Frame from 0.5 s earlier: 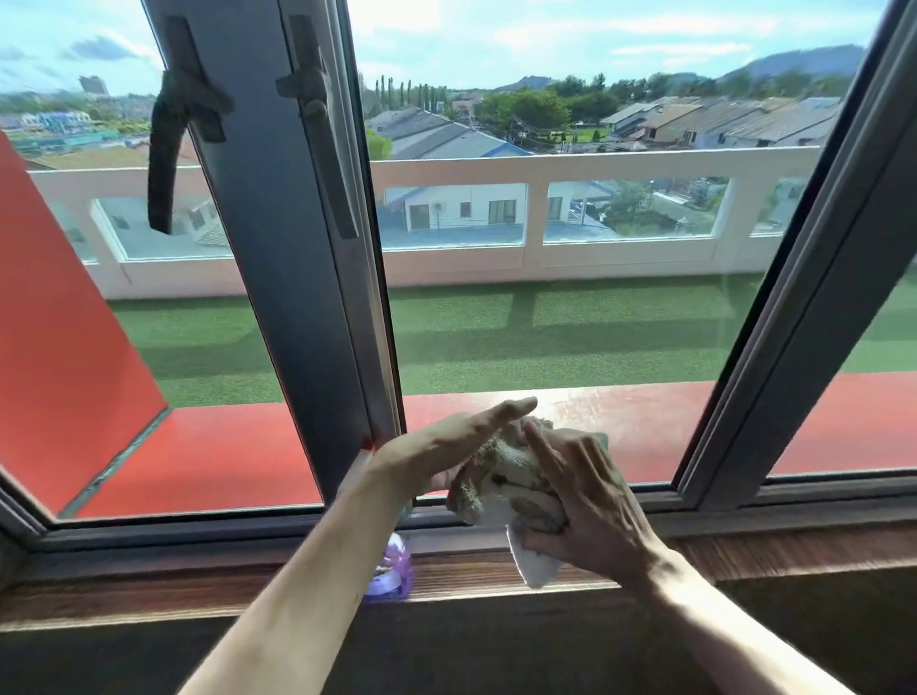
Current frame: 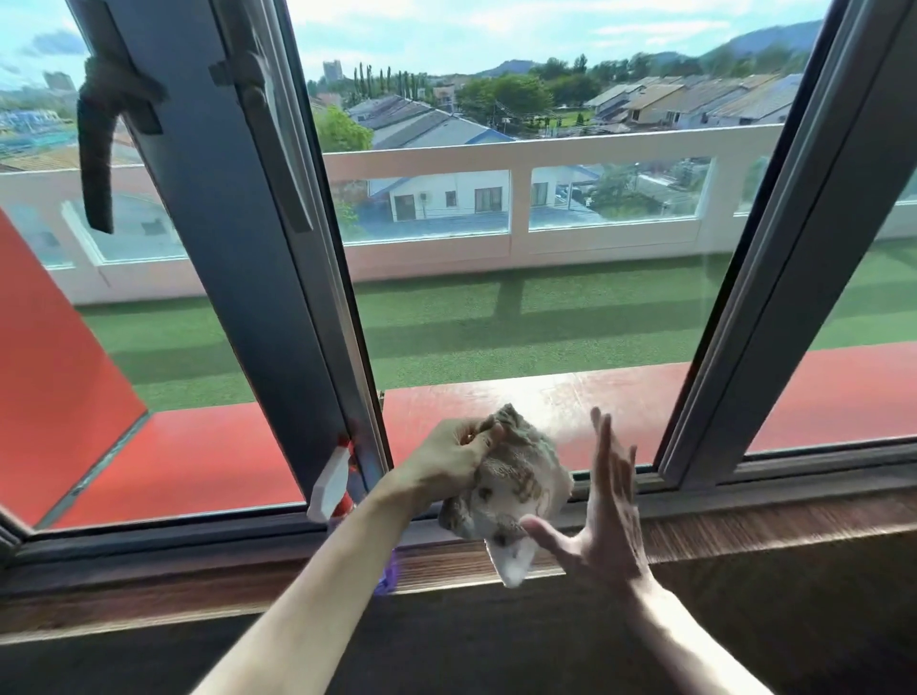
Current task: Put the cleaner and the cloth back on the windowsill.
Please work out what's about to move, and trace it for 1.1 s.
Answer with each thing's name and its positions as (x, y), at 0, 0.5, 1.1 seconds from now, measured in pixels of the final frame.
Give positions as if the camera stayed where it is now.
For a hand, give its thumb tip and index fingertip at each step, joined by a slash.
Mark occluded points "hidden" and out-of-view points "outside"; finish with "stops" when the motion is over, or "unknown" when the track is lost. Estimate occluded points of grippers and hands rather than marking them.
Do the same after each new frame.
gray cleaning cloth: (507, 484) (498, 495) (482, 542)
left hand: (499, 428)/(519, 445) (468, 452)/(469, 453) (445, 545)/(422, 514)
right hand: (513, 515)/(600, 408) (545, 481)/(537, 483) (526, 524)/(536, 503)

